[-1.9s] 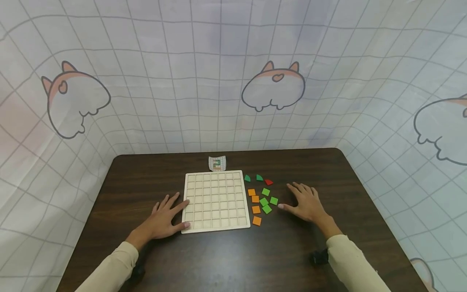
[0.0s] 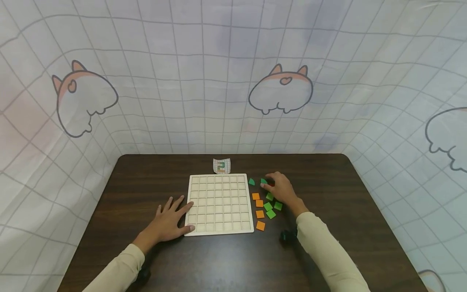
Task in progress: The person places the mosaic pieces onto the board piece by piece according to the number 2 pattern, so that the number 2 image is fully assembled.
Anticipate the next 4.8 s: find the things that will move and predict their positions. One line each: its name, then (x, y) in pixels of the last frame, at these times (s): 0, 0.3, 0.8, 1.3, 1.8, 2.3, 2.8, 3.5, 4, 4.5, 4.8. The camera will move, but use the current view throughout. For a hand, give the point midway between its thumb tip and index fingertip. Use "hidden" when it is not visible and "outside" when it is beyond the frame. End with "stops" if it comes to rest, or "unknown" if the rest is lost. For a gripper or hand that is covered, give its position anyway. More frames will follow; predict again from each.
dark green quarter-circle tile: (263, 182) (263, 182) (263, 182) (262, 181) (262, 181) (262, 181) (261, 181) (255, 185) (249, 187) (247, 187) (245, 187)
right hand: (261, 179) (261, 179) (260, 179) (259, 180) (257, 180) (257, 180) (257, 180) (251, 185) (247, 186) (245, 187) (243, 187)

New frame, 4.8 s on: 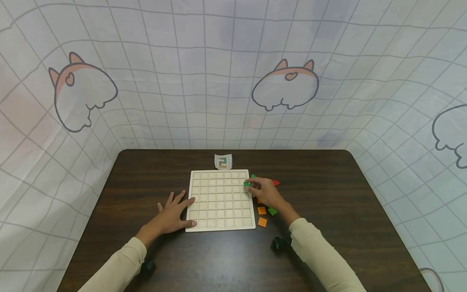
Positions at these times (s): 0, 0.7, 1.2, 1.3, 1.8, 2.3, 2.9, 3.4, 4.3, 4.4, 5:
dark green quarter-circle tile: (247, 184) (242, 183) (238, 183) (237, 183) (233, 182) (232, 181) (229, 180) stops
right hand: (245, 184) (240, 183) (237, 182) (236, 182) (232, 181) (231, 179) (227, 179) (227, 180) (227, 180) (227, 180) (232, 179)

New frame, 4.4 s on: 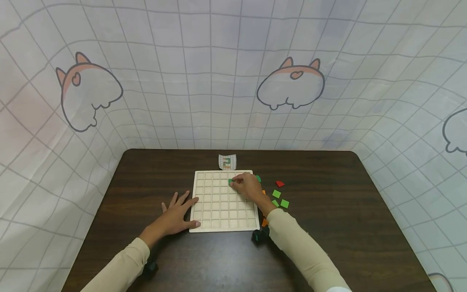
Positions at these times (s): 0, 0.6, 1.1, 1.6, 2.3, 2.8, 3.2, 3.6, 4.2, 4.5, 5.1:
light green square tile: (277, 194) (277, 194) (277, 194) (277, 194) (277, 194) (276, 192) (276, 193) (276, 193) (275, 193) (273, 193) (265, 194)
right hand: (230, 181) (235, 179) (251, 183) (268, 190) (274, 191) (273, 191) (273, 192) (273, 191) (270, 190) (268, 190) (260, 193)

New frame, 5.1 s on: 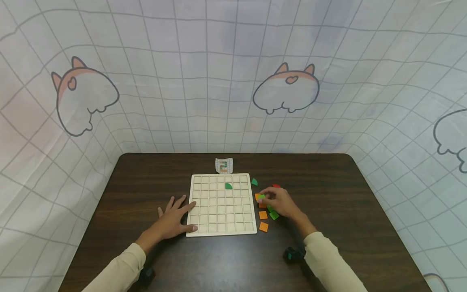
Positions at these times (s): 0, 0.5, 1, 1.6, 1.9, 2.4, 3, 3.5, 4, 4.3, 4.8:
light green square tile: (262, 197) (251, 194) (242, 191) (232, 190) (229, 188) (224, 188) (224, 186) stops
right hand: (257, 196) (249, 192) (241, 189) (231, 188) (228, 187) (223, 187) (222, 184) stops

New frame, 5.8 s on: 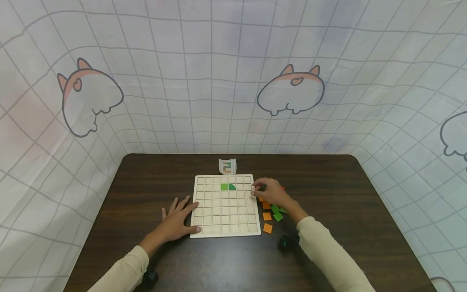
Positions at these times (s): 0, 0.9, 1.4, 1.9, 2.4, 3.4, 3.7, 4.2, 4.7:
orange square tile: (261, 199) (261, 199) (262, 196) (261, 197) (261, 197) (258, 194) (251, 194) (241, 194) (234, 193)
right hand: (251, 188) (260, 196) (260, 195) (259, 195) (258, 194) (253, 193) (248, 192) (239, 192) (232, 191)

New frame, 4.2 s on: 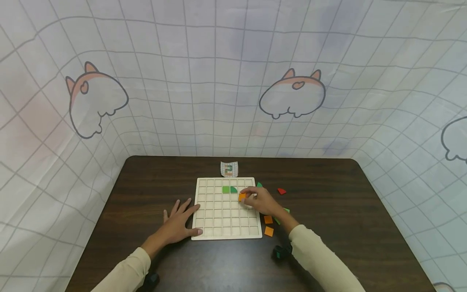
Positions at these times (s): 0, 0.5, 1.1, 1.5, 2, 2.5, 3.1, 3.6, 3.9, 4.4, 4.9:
orange square tile: (242, 196) (236, 195) (229, 191) (226, 191) (221, 189) stops
right hand: (241, 195) (234, 194) (228, 190) (225, 189) (221, 187) (218, 187) (217, 187) (218, 188) (218, 188) (218, 187) (227, 187)

